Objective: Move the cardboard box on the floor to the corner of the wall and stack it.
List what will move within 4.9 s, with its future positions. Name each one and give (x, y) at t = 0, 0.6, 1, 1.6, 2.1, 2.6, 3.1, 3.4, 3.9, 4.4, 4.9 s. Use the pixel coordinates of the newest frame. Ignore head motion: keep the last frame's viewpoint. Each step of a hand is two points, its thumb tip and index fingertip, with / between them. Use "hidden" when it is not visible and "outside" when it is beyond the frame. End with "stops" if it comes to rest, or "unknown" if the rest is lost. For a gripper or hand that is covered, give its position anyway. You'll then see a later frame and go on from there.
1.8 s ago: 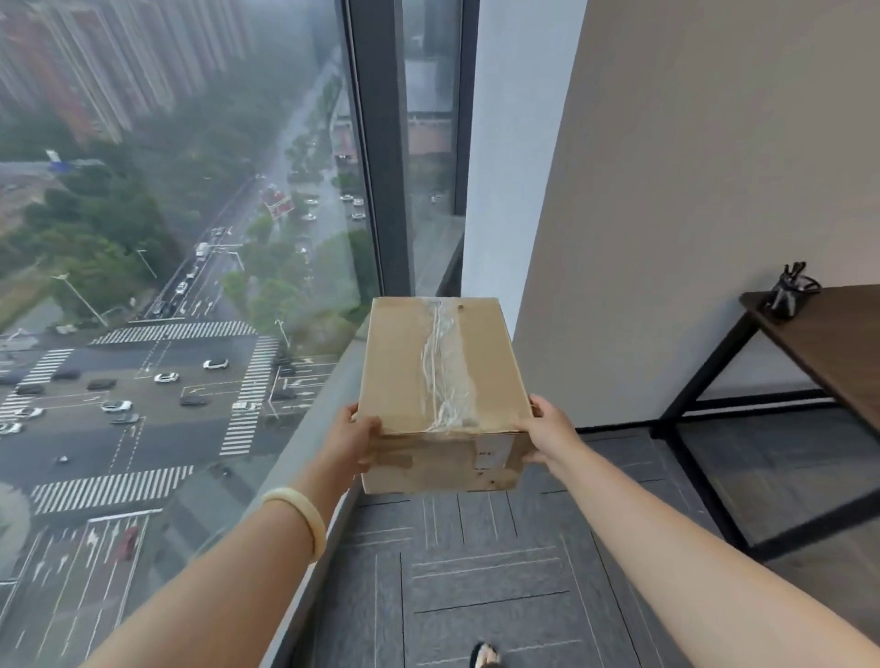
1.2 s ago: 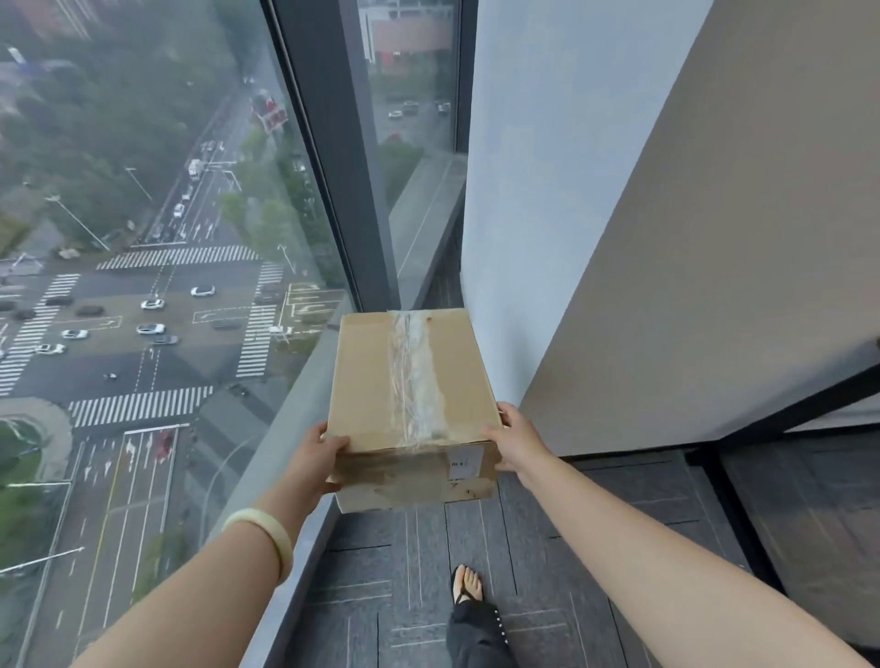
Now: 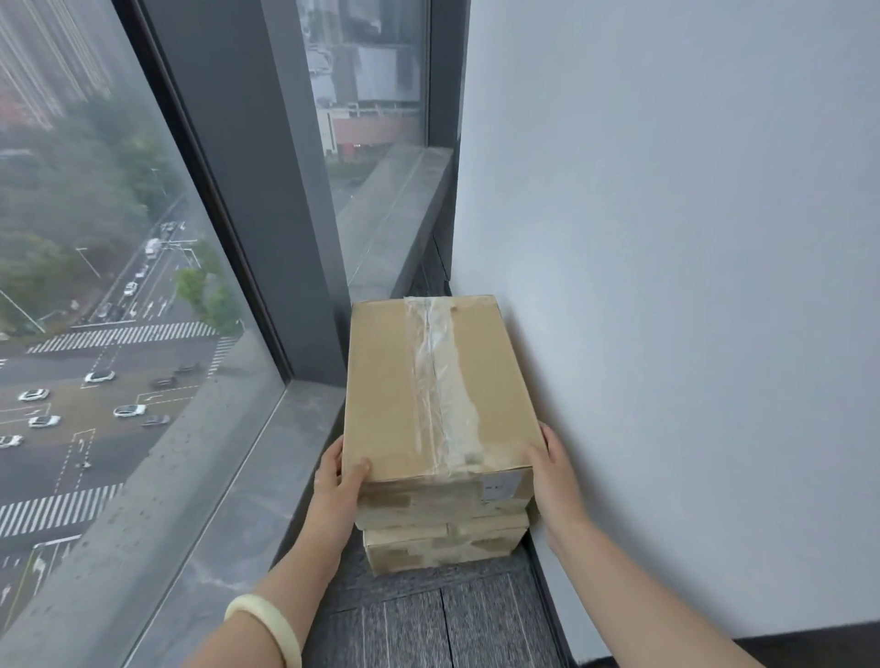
cardboard box with clear tape and white label: (439, 406) (439, 408) (442, 417) (444, 422) (447, 424) (449, 424) (445, 421) (448, 395) stops
left hand: (363, 457)/(353, 434) (344, 478)/(376, 473) (346, 488)/(374, 487) (343, 493)/(363, 490) (344, 498)/(368, 496) (346, 502)/(373, 497) (333, 499)/(367, 496) (318, 519)/(332, 525) (220, 584)/(239, 585) unknown
right hand: (520, 445)/(518, 422) (542, 464)/(508, 469) (541, 475)/(512, 482) (534, 490)/(514, 491) (541, 500)/(519, 502) (541, 501)/(521, 502) (543, 491)/(514, 496) (517, 546)/(518, 548) (452, 553)/(440, 552) unknown

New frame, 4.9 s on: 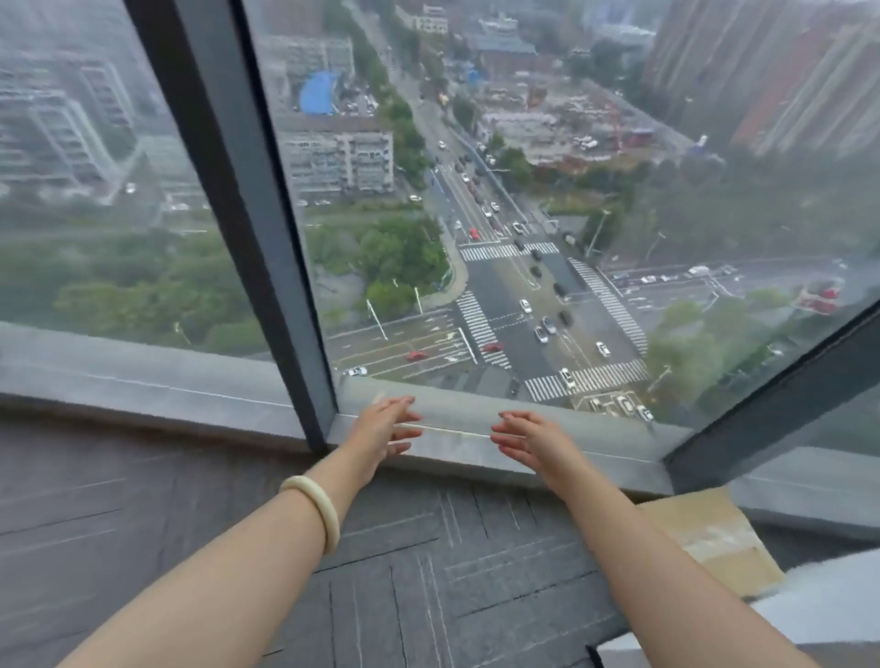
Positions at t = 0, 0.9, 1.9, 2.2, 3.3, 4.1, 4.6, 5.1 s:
right hand: (504, 417)/(500, 417) outside outside outside outside outside outside outside

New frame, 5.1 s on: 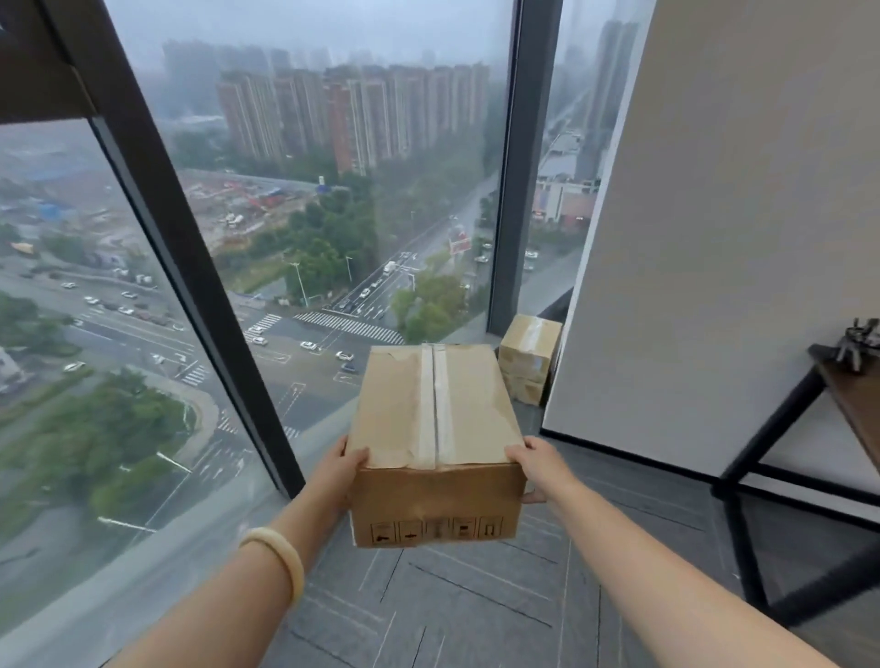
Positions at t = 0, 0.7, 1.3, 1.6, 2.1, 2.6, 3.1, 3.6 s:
cardboard box with torn top and printed symbols: (436, 441) (494, 303) (527, 262) (534, 262) (537, 295) (537, 307) (539, 313) (538, 318)
left hand: (364, 444)/(364, 432) (455, 290)/(459, 289) (497, 252)/(498, 253) (506, 258)/(508, 258) (511, 294)/(512, 292) (511, 309)/(511, 305) (503, 312)/(504, 320) (505, 324)/(512, 327)
right hand: (508, 450)/(505, 449) (535, 311)/(530, 311) (556, 266)/(553, 266) (557, 272)/(555, 271) (555, 307)/(559, 307) (555, 322)/(558, 319) (564, 328)/(563, 339) (556, 342)/(551, 344)

